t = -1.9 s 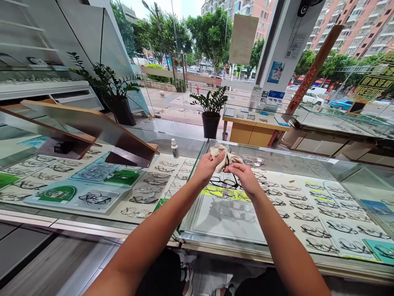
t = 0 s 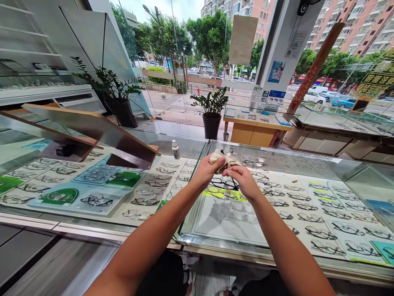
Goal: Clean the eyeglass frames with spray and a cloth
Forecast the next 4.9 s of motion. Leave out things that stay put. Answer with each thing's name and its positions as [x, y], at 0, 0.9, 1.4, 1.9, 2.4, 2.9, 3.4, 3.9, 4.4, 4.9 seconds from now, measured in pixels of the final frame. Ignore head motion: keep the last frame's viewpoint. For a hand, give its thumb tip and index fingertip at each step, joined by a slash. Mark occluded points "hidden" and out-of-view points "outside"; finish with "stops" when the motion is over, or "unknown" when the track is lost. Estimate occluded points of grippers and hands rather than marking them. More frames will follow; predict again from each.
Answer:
black half-rim eyeglasses: [226, 166] [242, 159] [237, 164] [235, 163] [234, 164] [234, 163] [235, 164] [236, 165] [246, 154] [234, 177]
beige cleaning cloth: [223, 160] [229, 163] [228, 168] [225, 165] [225, 165] [228, 168] [229, 169] [228, 168] [220, 169] [225, 191]
left hand: [226, 159]/[223, 163] [228, 160]/[234, 161] [232, 167]/[237, 170] [233, 163]/[237, 166] [233, 164]/[236, 165] [236, 167]/[235, 169] [237, 170]/[235, 170] [230, 161]/[228, 173] [218, 150]/[222, 163] [227, 180]/[224, 188]
right hand: [226, 170]/[224, 175] [244, 158]/[239, 160] [239, 160]/[234, 160] [234, 163]/[229, 162] [234, 164]/[234, 162] [236, 161]/[236, 163] [237, 161]/[236, 162] [236, 161]/[235, 163] [244, 161]/[243, 161] [240, 184]/[234, 191]

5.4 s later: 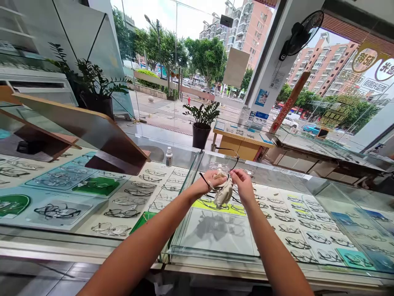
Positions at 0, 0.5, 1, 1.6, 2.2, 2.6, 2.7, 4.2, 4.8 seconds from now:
black half-rim eyeglasses: [222, 180] [226, 183] [225, 185] [229, 181] [224, 188] [227, 188] [226, 188] [245, 173] [244, 172]
beige cleaning cloth: [223, 191] [232, 183] [237, 184] [235, 176] [230, 179] [231, 179] [229, 181] [206, 168] [206, 168]
left hand: [230, 181]/[226, 182] [232, 179]/[229, 182] [232, 180]/[230, 185] [223, 171]/[223, 174] [228, 172]/[215, 180] [230, 180]/[223, 178] [229, 175]/[220, 181] [214, 164]/[211, 157] [234, 183]/[237, 177]
right hand: [231, 172]/[230, 175] [233, 175]/[232, 178] [233, 174]/[231, 177] [228, 181]/[227, 185] [226, 183]/[226, 189] [228, 183]/[228, 188] [227, 183]/[227, 189] [250, 170]/[248, 169] [248, 169]/[247, 169]

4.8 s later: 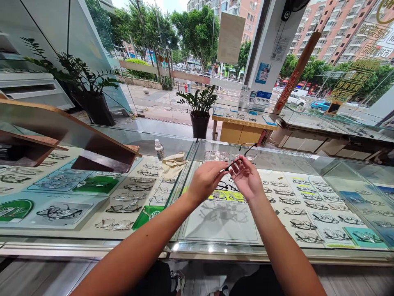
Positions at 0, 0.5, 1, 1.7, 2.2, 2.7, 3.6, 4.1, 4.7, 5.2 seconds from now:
black half-rim eyeglasses: [238, 160] [234, 156] [226, 150] [227, 155] [238, 108] [236, 109] [238, 112] [234, 110] [238, 110] [238, 111]
left hand: [226, 173]/[229, 167] [217, 166]/[221, 163] [205, 152]/[203, 151] [202, 153]/[204, 146] [203, 102]/[199, 92] [202, 104]/[198, 92] [202, 106]/[201, 92] [199, 102]/[197, 89] [201, 104]/[202, 90] [204, 102]/[203, 95]
right hand: [242, 157]/[241, 157] [239, 160]/[236, 153] [251, 156]/[253, 149] [251, 158]/[251, 155] [273, 113]/[272, 105] [270, 115]/[268, 108] [269, 116]/[268, 110] [267, 117]/[265, 112] [270, 115]/[269, 110] [271, 115]/[270, 111]

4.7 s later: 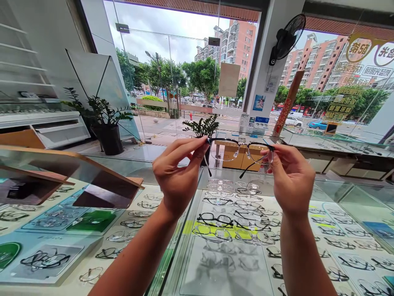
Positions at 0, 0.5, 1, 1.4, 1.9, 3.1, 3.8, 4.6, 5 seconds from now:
black half-rim eyeglasses: [240, 151] [240, 151] [237, 151] [233, 151] [233, 151] [229, 154] stops
left hand: [206, 148]/[208, 140] [209, 146]/[209, 139] [206, 140]/[206, 137] [204, 139]/[203, 137] [203, 138]/[202, 136] [215, 150]/[211, 152] [213, 146]/[208, 147] stops
right hand: [270, 153]/[269, 148] [271, 153]/[270, 149] [270, 156]/[268, 148] [266, 157]/[266, 148] [268, 156]/[262, 149] [253, 151]/[248, 151] [249, 151]/[244, 154] [251, 150]/[244, 149] [247, 150]/[242, 152]

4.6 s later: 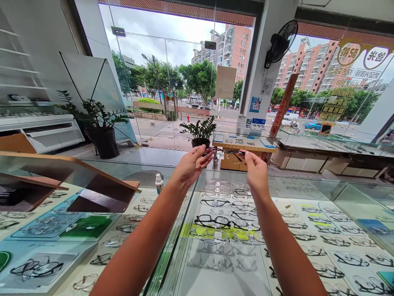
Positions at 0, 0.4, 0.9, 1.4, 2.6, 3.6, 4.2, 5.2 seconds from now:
black half-rim eyeglasses: [225, 155] [223, 155] [228, 152] [215, 158] hidden hidden [223, 177] [227, 162]
left hand: [207, 146]/[205, 148] [207, 146]/[204, 148] [223, 154]/[223, 162] [214, 154]/[213, 158] [214, 208]/[216, 208] [216, 199]/[217, 200] [218, 177]/[216, 179] [222, 164]/[221, 165]
right hand: [246, 152]/[239, 151] [242, 151]/[237, 154] [245, 155]/[241, 150] [220, 174]/[216, 168] [227, 170]/[233, 189] [241, 156]/[244, 171] [244, 180]/[243, 164] [227, 161]/[231, 167]

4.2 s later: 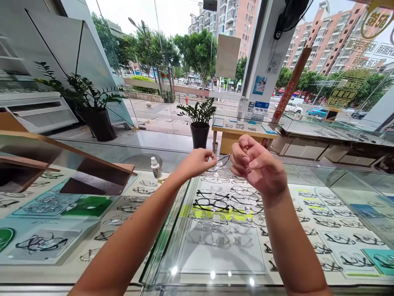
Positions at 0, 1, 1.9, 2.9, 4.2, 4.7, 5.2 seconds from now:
black half-rim eyeglasses: [222, 162] [227, 146] [221, 154] [223, 152] [229, 148] [225, 148] [220, 145]
left hand: [217, 163]/[214, 165] [221, 148]/[220, 150] [219, 158]/[214, 158] [219, 156]/[215, 158] [219, 150]/[214, 151] [217, 147]/[215, 157] [221, 147]/[216, 151]
right hand: [248, 167]/[247, 149] [227, 145]/[232, 152] [222, 151]/[226, 159] [223, 150]/[226, 157] [230, 146]/[232, 152] [229, 146]/[230, 153] [228, 147]/[229, 153]

